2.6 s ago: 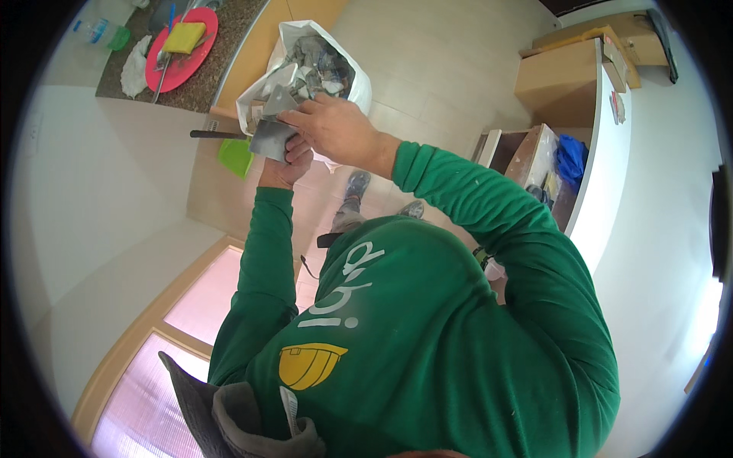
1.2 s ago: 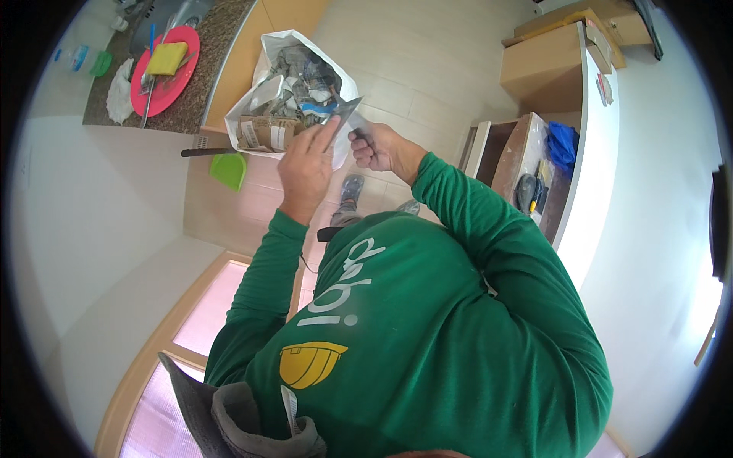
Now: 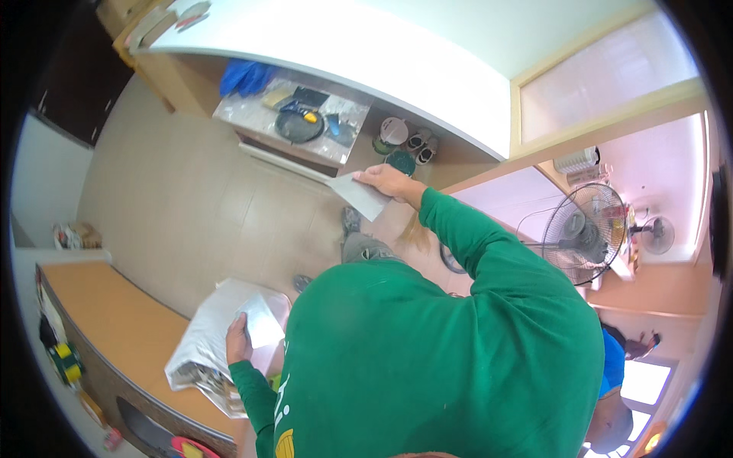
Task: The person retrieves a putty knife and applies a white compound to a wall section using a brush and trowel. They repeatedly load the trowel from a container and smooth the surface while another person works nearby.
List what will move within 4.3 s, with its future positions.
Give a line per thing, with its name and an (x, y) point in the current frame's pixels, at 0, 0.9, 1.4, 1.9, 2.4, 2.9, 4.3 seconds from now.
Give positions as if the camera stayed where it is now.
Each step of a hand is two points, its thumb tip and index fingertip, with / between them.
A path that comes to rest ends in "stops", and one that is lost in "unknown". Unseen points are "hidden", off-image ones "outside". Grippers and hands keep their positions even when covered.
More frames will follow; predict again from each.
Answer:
flat metal scraper blade: (261, 323) (309, 94) (284, 120) (385, 92) (442, 147) (473, 167) (440, 175)
flat metal scraper blade: (360, 195) (378, 88) (287, 133) (389, 107) hidden hidden hidden
black pedestal fan: (582, 235) (582, 235) (582, 235) (582, 235) (570, 255) (568, 259) (597, 247)
left hand: (247, 313)/(255, 312) (293, 79)/(306, 85) (287, 103)/(287, 113) (390, 72)/(388, 85) (446, 129)/(442, 137) (476, 151)/(472, 159) (436, 159)/(436, 168)
right hand: (356, 186)/(361, 190) (387, 80)/(382, 85) (375, 128)/(379, 136) (613, 205)/(609, 209) (612, 250)/(602, 254) (605, 252)/(598, 253) (618, 214)/(606, 210)

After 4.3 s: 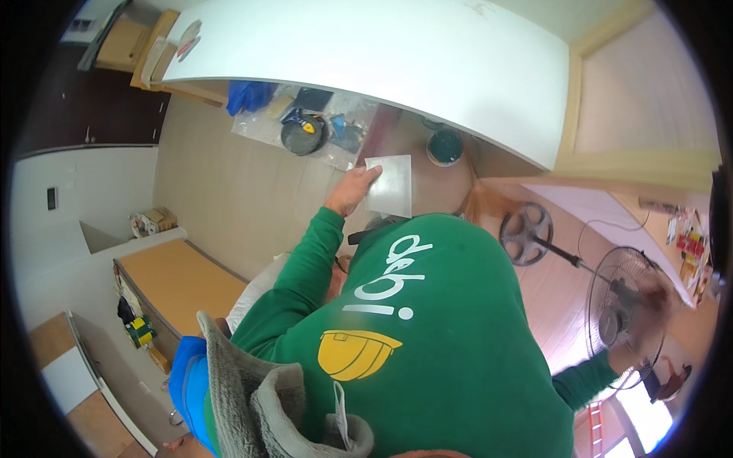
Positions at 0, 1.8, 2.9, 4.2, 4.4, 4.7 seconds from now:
flat metal scraper blade: (389, 185) (248, 48) (247, 46) (234, 56) (231, 104) (251, 123)
wide paintbrush with blue and yellow handle: (300, 121) outside outside (273, 34) (390, 6) outside
black pedestal fan: (624, 315) hidden hidden (643, 295) stops
left hand: (380, 167)/(388, 175) (233, 53)/(242, 59) (229, 48)/(240, 55) (220, 64)/(224, 63) (217, 105)/(223, 103) (235, 122)/(246, 119)
right hand: (663, 294)/(650, 274) outside outside (310, 44)/(303, 36) (423, 19)/(418, 13) (371, 9)/(368, 4)

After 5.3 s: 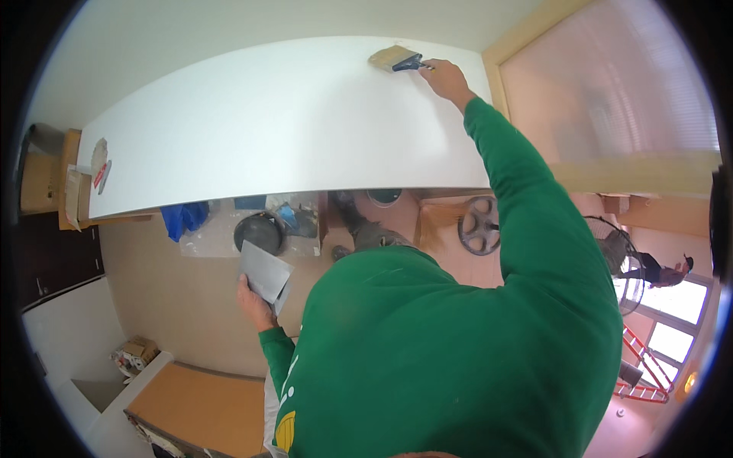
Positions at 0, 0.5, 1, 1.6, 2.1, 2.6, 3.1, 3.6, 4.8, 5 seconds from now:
flat metal scraper blade: (266, 271) (287, 260) (316, 224) (311, 131) (314, 134) (309, 121) (318, 82) (341, 69) stops
flat metal scraper blade: hidden (299, 284) (328, 244) (312, 145) (309, 141) (312, 127) stops
wide paintbrush with blue and yellow handle: (405, 61) (495, 135) (442, 92) (481, 115) (487, 121) (471, 45) (477, 45) (439, 42) (401, 56) (398, 39)
left hand: (240, 276)/(248, 269) (261, 262)/(272, 257) (290, 222)/(298, 220) (294, 119)/(301, 126) (299, 121)/(299, 134) (293, 109)/(292, 116) (301, 72)/(307, 84) (328, 61)/(325, 75) stops
right hand: (422, 68)/(424, 63) (528, 110)/(519, 112) (444, 69)/(445, 79) (480, 119)/(486, 124) (483, 109)/(487, 120) (467, 45)/(471, 48) (466, 46)/(469, 48) (431, 45)/(436, 46) (395, 62)/(399, 64) (391, 45)/(396, 49)

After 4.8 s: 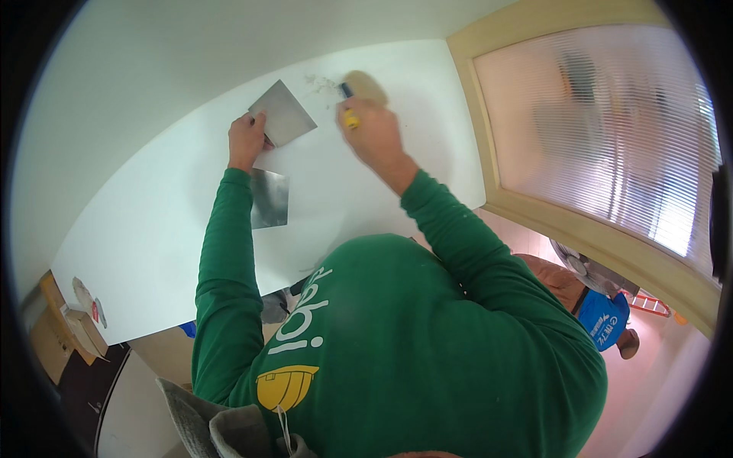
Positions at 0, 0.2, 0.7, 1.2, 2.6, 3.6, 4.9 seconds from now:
flat metal scraper blade: (283, 113) (284, 114) (285, 116) (284, 119) (287, 122) (326, 329) (373, 437)
wide paintbrush with blue and yellow handle: (353, 96) (346, 82) (365, 102) (327, 130) (312, 136) (430, 165) (379, 442)
left hand: (266, 111)/(265, 127) (268, 111)/(267, 128) (266, 112)/(265, 129) (274, 114)/(270, 130) (276, 120)/(279, 135) (320, 356)/(327, 343) (377, 440)/(376, 433)
right hand: (348, 109)/(353, 107) (339, 95)/(346, 95) (368, 121)/(373, 116) (323, 155)/(327, 145) (319, 153)/(319, 139) (452, 160)/(438, 152) (387, 442)/(380, 439)

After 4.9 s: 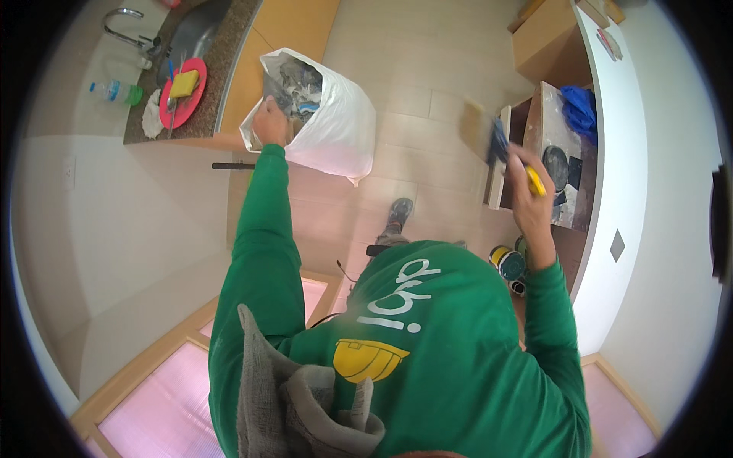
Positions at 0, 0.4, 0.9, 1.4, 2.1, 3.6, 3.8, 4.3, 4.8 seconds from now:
flat metal scraper blade: (277, 94) (275, 89) (243, 117) (375, 94) (562, 203) (609, 215) (615, 226) (610, 243) (602, 244)
wide paintbrush with blue and yellow handle: (499, 144) (300, 91) (374, 91) (597, 268) (602, 269) (614, 273) (606, 318) (612, 297) (605, 347)
left hand: (272, 96)/(275, 104) (266, 99)/(278, 105) (244, 127)/(246, 129) (355, 91)/(360, 87) (570, 187)/(566, 191) (618, 206)/(609, 206) (623, 217)/(615, 217) (617, 234)/(612, 236) (609, 235)/(603, 236)
right hand: (513, 162)/(509, 153) (302, 90)/(303, 86) (402, 90)/(389, 91) (610, 289)/(605, 275) (609, 282)/(605, 275) (616, 279)/(613, 277) (608, 328)/(605, 326) (605, 299)/(609, 296) (601, 341)/(601, 341)

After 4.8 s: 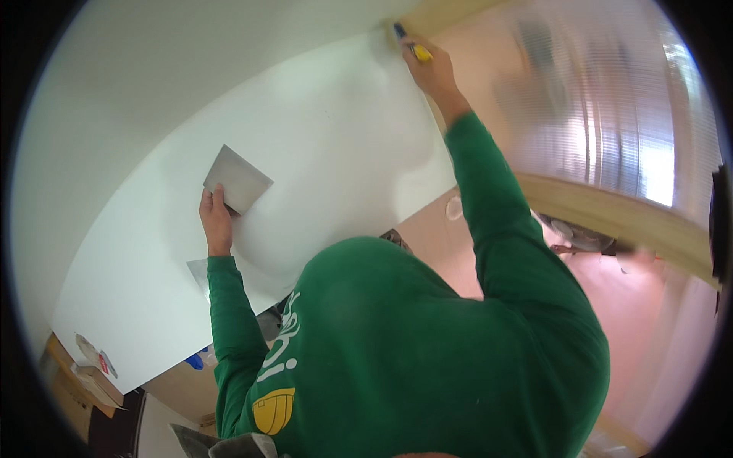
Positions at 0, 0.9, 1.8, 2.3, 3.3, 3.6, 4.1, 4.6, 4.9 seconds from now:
wide paintbrush with blue and yellow handle: (404, 38) (388, 132) (392, 44) (372, 50) (386, 63) (292, 143) (262, 158) (257, 184) (266, 100)
left hand: (219, 186)/(227, 183) (214, 185)/(222, 183) (215, 179)/(224, 178) (219, 182)/(227, 186) (214, 197)/(223, 204) (221, 190)/(229, 197) (223, 184)/(229, 194) stops
right hand: (396, 61)/(393, 55) (389, 145)/(394, 140) (389, 54)/(392, 48) (375, 62)/(373, 54) (388, 88)/(381, 80) (320, 147)/(314, 136) (284, 173)/(274, 161) (269, 207)/(262, 192) (276, 133)/(266, 124)

